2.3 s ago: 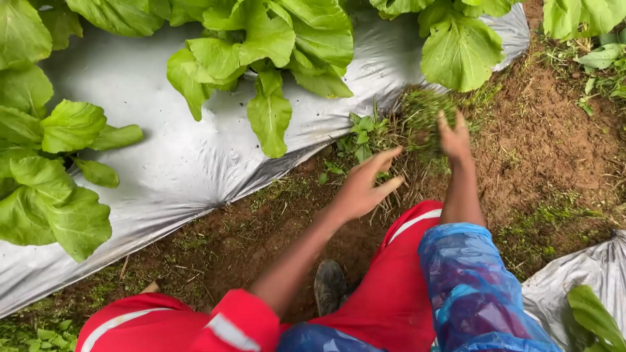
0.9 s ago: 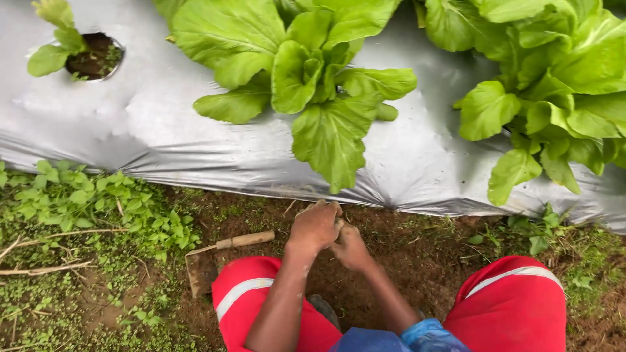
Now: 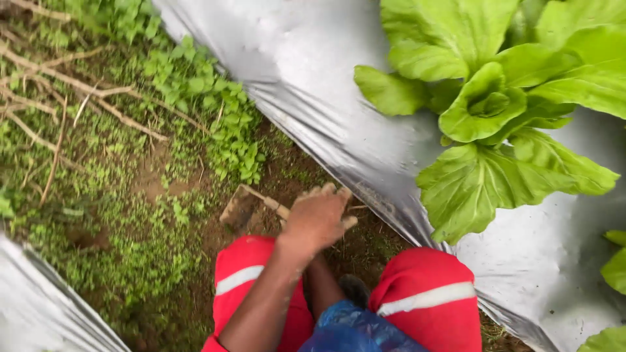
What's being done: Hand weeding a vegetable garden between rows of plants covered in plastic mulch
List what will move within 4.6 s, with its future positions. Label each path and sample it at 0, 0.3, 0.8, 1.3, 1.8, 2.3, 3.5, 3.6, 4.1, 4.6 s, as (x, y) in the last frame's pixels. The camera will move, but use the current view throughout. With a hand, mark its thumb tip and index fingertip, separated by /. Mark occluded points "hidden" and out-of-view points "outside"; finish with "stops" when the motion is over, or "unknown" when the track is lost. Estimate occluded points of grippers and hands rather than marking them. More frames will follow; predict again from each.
small hand hoe with wooden handle: (269, 203) (253, 209) (239, 219) (282, 211) (274, 214) stops
left hand: (354, 219)/(346, 198) (283, 172)/(271, 153) (248, 112)/(239, 106) (224, 133)/(216, 131) (227, 138)/(219, 134) (183, 179)/(181, 166) (212, 210)/(212, 203) (215, 207)/(214, 204) (219, 210)/(215, 206) (218, 211)/(214, 208)
right hand: (277, 208)/(285, 205) (263, 233)/(274, 224) (257, 242)/(264, 236) (286, 211)/(301, 205) (246, 184)/(255, 188) (236, 189)/(235, 173) (236, 194)/(234, 192) (241, 214)/(240, 211) (250, 181)/(252, 173) (248, 186)/(255, 163)

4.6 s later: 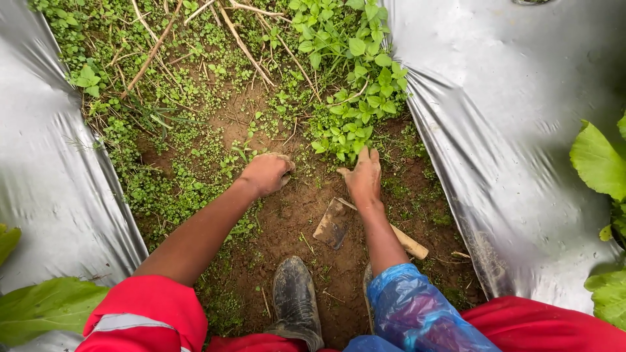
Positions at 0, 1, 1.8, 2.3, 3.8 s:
small bunch of leafy weeds: hidden (339, 152) (325, 174) (328, 158) (305, 195)
left hand: (288, 182)/(283, 177) (286, 181)/(283, 176) (286, 181)/(283, 177) (285, 181)/(282, 176) (293, 172)/(283, 159)
right hand: (340, 173)/(357, 153) (340, 173)/(344, 167) (334, 186)/(330, 179) (329, 172)/(334, 173) (319, 199)/(311, 197)

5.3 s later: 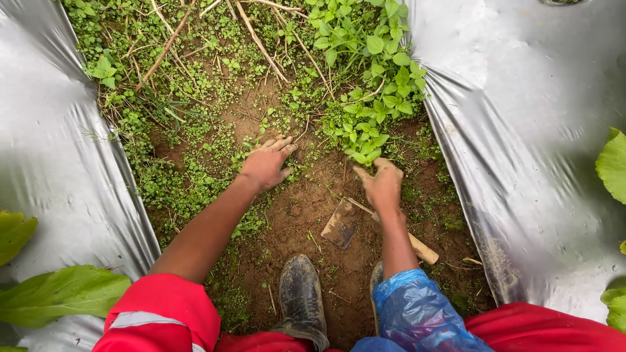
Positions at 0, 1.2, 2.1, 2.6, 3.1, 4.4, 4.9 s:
small bunch of leafy weeds: (367, 156) (311, 148) (296, 164) (303, 162) (310, 158) (306, 165) (293, 167)
left hand: (292, 174)/(295, 149) (296, 173)/(293, 153) (290, 160)/(280, 157) (285, 161)/(279, 160) (281, 158)/(277, 160) (274, 155)/(275, 158) (279, 152)/(280, 153)
right hand: (359, 172)/(367, 169) (318, 166)/(319, 163) (297, 184)/(301, 163) (296, 179)/(302, 167) (303, 175)/(307, 170) (298, 177)/(298, 168) (286, 176)/(290, 167)

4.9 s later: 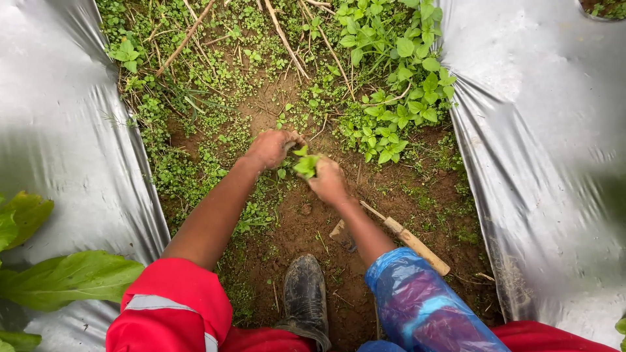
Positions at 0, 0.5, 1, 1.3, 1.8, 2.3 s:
small bunch of leafy weeds: (305, 163) (294, 165) (324, 148) (340, 143) (315, 142) (277, 160)
left hand: (293, 148)/(293, 149) (293, 148)/(301, 146) (293, 146)/(300, 144) (273, 120)/(279, 111) (271, 133)/(273, 108) (272, 133)/(273, 107)
right hand: (298, 173)/(303, 164) (289, 178)/(297, 165) (310, 160)/(320, 163) (324, 152)/(327, 154) (306, 151)/(312, 144) (283, 165)/(280, 150)

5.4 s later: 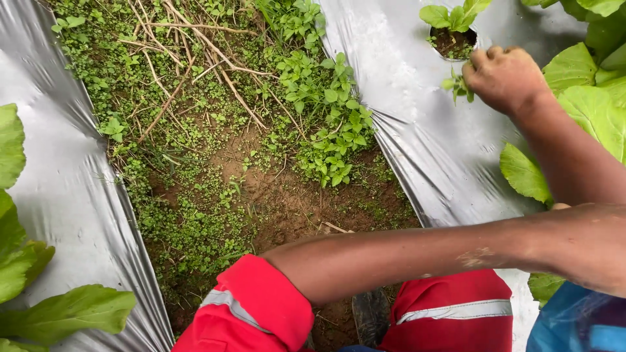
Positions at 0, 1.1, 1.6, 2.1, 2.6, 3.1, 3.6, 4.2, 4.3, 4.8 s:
small bunch of leafy weeds: (458, 86) hidden hidden (464, 26) (474, 24) (486, 21) (503, 16) (335, 112) (328, 122) (326, 142)
left hand: (619, 256)/(602, 246) (538, 287)/(557, 233) (613, 265)/(574, 252) outside outside outside (511, 157)/(521, 128) (359, 99)/(346, 94) (347, 106)/(347, 110) (307, 125)/(319, 131)

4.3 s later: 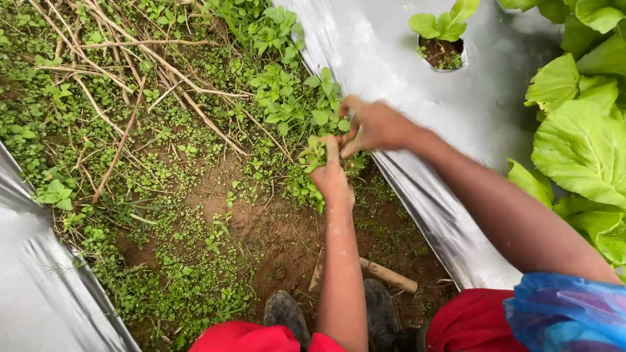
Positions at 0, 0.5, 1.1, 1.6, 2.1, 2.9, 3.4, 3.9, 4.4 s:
small bunch of leafy weeds: (315, 154) (314, 172) (323, 178) (321, 182) (316, 182) (304, 189) (297, 185) (293, 174) (359, 108)
left hand: (335, 136)/(333, 138) (292, 158)/(303, 159) (308, 160)/(311, 164) (307, 163)/(312, 164) (298, 165)/(311, 163) (291, 172)/(305, 184) (288, 168)/(301, 179) (310, 163)/(309, 179) (384, 121)/(363, 110)
right hand: (345, 148)/(345, 115) (446, 64)/(455, 51) (434, 66)/(440, 61) (427, 49)/(431, 47) (423, 41)/(425, 40) (348, 155)/(353, 153) (358, 178)/(346, 193) (350, 190)/(342, 193) (340, 203)/(334, 205)

